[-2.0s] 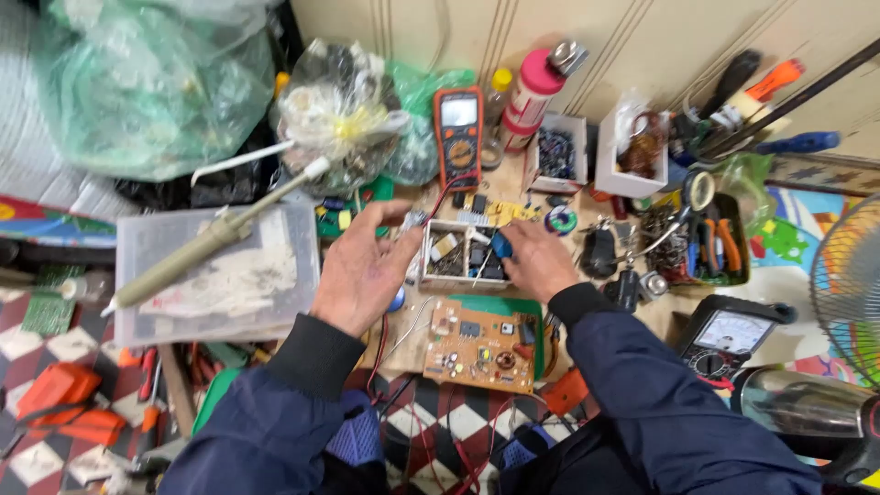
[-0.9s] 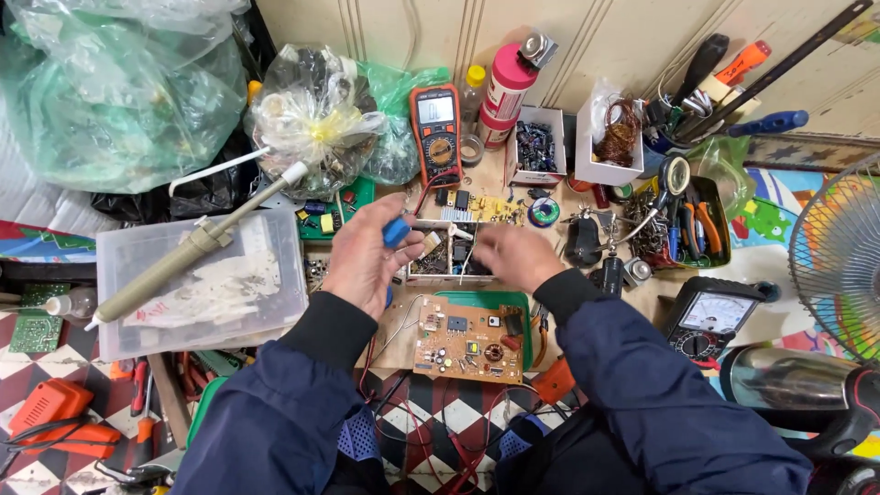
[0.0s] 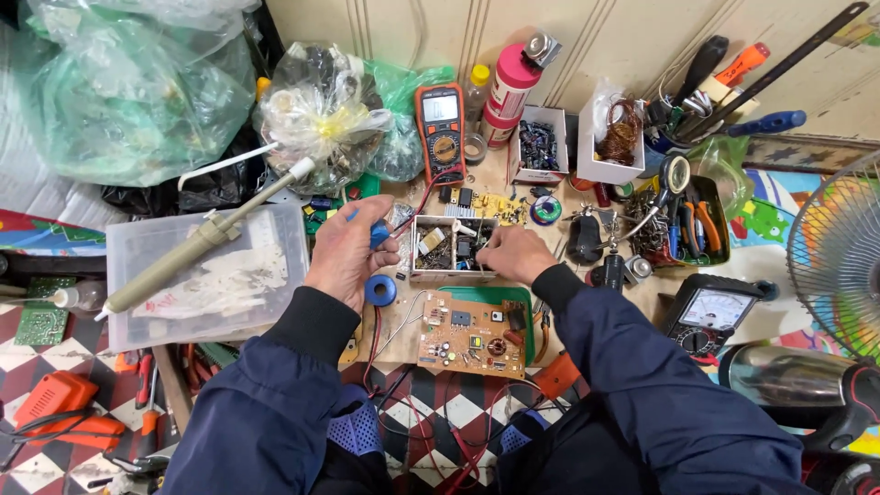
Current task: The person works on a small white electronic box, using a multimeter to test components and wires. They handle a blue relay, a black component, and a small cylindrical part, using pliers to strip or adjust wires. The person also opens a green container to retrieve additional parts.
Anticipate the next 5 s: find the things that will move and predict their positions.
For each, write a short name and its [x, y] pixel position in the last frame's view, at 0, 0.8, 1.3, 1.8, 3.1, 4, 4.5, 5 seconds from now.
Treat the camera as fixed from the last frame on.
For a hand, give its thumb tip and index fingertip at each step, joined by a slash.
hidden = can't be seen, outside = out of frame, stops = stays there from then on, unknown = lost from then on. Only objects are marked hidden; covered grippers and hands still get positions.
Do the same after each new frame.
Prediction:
blue relay: [378, 235] [441, 250] [422, 250] [330, 263] [370, 260] [373, 258] [379, 254] [391, 268]
black rectangular component: hidden hidden hidden [339, 233] [380, 234] hidden hidden hidden
black part with white cable stub: hidden hidden hidden hidden hidden [459, 254] [468, 256] [492, 236]
thin white stick: hidden [479, 236] [501, 194] [509, 238] hidden hidden hidden hidden
left hand: [385, 201]/[384, 202] [478, 235]/[464, 234] [443, 208]/[431, 213] [325, 218]/[347, 220] [370, 217]/[388, 212] [371, 217]/[389, 206] [380, 212]/[396, 204] [401, 232]/[403, 221]
right hand: [477, 258]/[493, 260] [479, 239]/[470, 230] [497, 220]/[498, 218] [524, 253]/[523, 255] [496, 248]/[492, 248] [455, 266]/[447, 226] [472, 270]/[459, 244] [489, 254]/[484, 235]

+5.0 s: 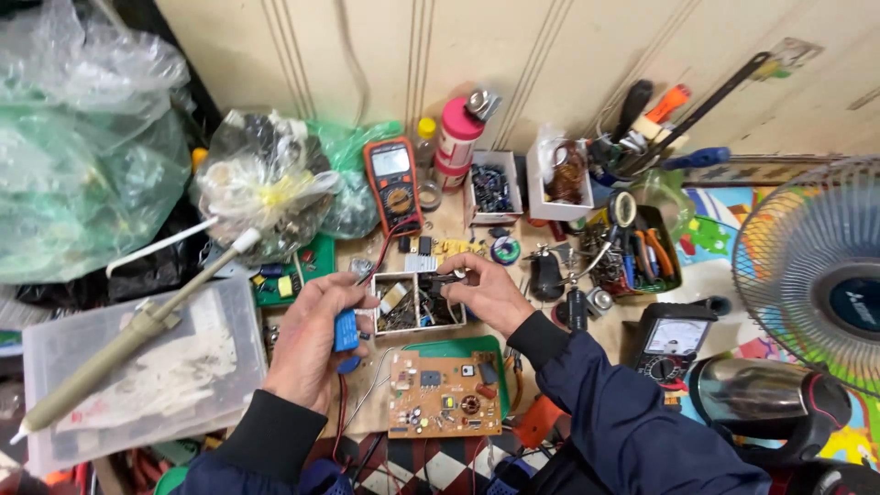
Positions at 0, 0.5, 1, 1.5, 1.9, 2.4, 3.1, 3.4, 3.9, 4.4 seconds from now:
blue relay: [345, 330] [420, 332] [413, 329] [411, 307] [389, 319] [388, 317] [387, 321] [389, 322] [388, 321] [342, 295]
black rectangular component: hidden hidden hidden [420, 297] [398, 307] [397, 306] [397, 311] [397, 312] [399, 310] [399, 297]
black part with white cable stub: [451, 276] [468, 280] [454, 269] [462, 277] hidden hidden hidden [578, 165] [574, 163] [568, 160]
left hand: [351, 292]/[353, 277] [443, 291]/[446, 286] [449, 288]/[433, 275] [460, 304]/[448, 277] [446, 309]/[421, 270] [439, 309]/[428, 276] [437, 314]/[429, 286] [439, 315]/[429, 290] [438, 312]/[432, 290] [344, 246]/[346, 240]
right hand: [450, 295]/[442, 276] [455, 302]/[452, 276] [487, 260]/[474, 243] [451, 287]/[448, 267] [592, 190]/[599, 193] [584, 177]/[592, 178] [578, 181]/[580, 169] [584, 180]/[590, 172] [569, 169]/[568, 163] [554, 191]/[555, 174]

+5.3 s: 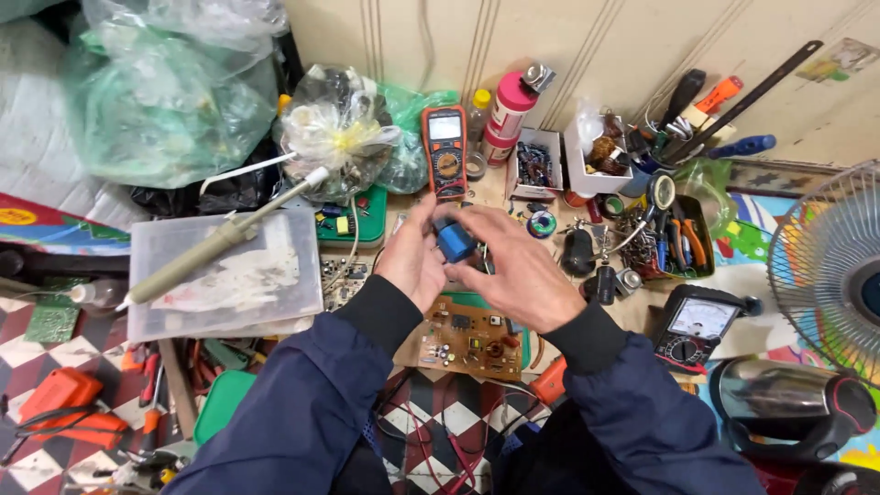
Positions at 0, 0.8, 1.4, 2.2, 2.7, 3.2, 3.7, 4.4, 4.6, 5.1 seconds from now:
blue relay: [455, 242] [560, 210] [562, 219] [555, 220] [556, 216] [551, 216] [545, 219] stops
black rectangular component: [444, 224] [552, 186] [548, 196] [542, 197] [541, 195] [537, 194] [530, 197] [528, 198] stops
left hand: [424, 195]/[454, 213] [445, 211]/[447, 205] [448, 266]/[451, 247] [459, 275]/[457, 261] [454, 246]/[448, 234] [420, 260]/[433, 236] [449, 284]/[440, 269] [449, 261]/[446, 256] [449, 253]/[446, 250] [452, 279]/[464, 250]
right hand: [445, 267]/[447, 208] [572, 173]/[549, 171] [566, 182]/[553, 183] [559, 182]/[545, 187] [560, 179]/[546, 184] [554, 179]/[539, 184] [547, 183]/[534, 189] [544, 184]/[533, 189] [545, 183]/[533, 190] [540, 188]/[528, 194]

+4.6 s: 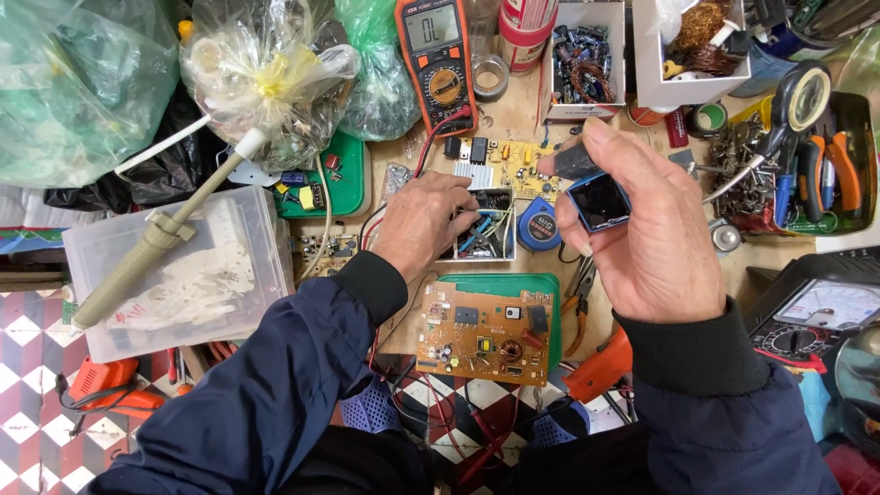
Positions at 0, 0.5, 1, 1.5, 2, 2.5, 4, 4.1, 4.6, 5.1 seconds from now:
blue relay: [601, 202] [593, 210] [594, 211] [588, 212] [549, 228] [557, 222] [547, 224] [547, 224] [540, 221] [541, 220]
left hand: [470, 217]/[466, 212] [478, 248]/[490, 211] [481, 225]/[484, 211] [471, 238]/[485, 201] [456, 240]/[462, 214] [459, 271]/[472, 238] [464, 275]/[480, 254] [464, 270]/[475, 248] [465, 269]/[459, 237] [465, 268]/[460, 241]
right hand: [609, 134]/[586, 142] [597, 145]/[576, 152] [596, 147]/[575, 151] [590, 151]/[566, 154] [534, 184]/[518, 196] [539, 173]/[528, 184] [530, 179]/[520, 187] stops

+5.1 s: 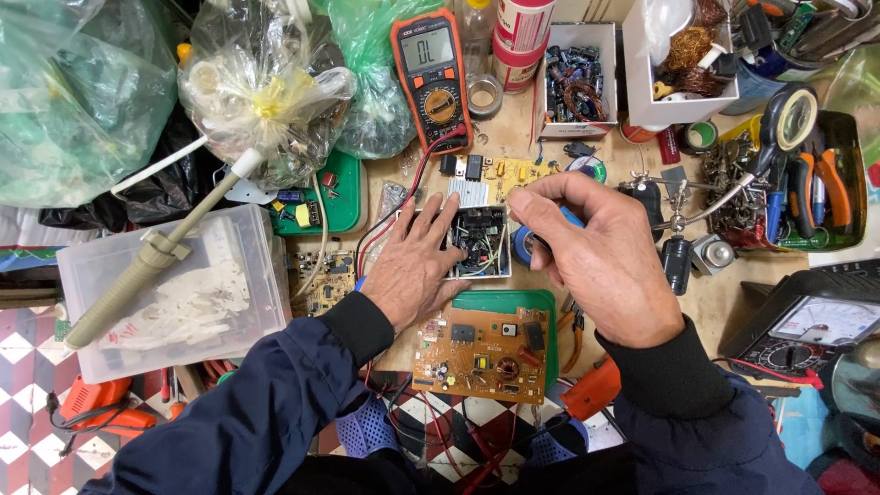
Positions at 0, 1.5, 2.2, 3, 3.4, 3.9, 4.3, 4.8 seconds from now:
left hand: [463, 286]/[457, 259] [451, 251]/[473, 248] [465, 243]/[461, 241] [467, 245]/[460, 237] [458, 251]/[458, 242] [442, 273]/[442, 234] [490, 304]/[449, 259] [512, 314]/[460, 259]
right hand: [522, 202]/[513, 208] [524, 206]/[517, 210] [524, 215]/[520, 222] [525, 222]/[519, 227] [526, 224]/[524, 225] [523, 231]/[523, 229] [508, 235]/[513, 233] [506, 239]/[511, 236]

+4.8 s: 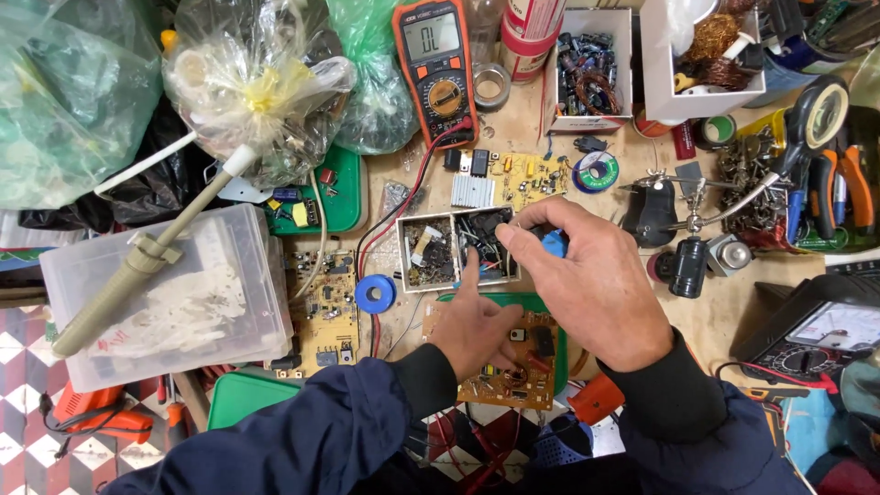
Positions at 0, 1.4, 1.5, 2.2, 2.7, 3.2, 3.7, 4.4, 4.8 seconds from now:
left hand: [514, 313]/[460, 255] [469, 242]/[460, 239] [462, 242]/[453, 237] [456, 241]/[459, 232] [458, 243]/[463, 233] [450, 231]/[454, 219] [459, 231]/[458, 226] [463, 239]/[456, 236] [489, 239]/[482, 213]
right hand: [510, 240]/[515, 236] [524, 233]/[535, 230] [527, 233]/[536, 230] [533, 240]/[534, 244] [536, 240]/[540, 247] [541, 245]/[544, 248] [536, 246]/[543, 248] [537, 249]/[543, 246] [550, 240]/[553, 240]

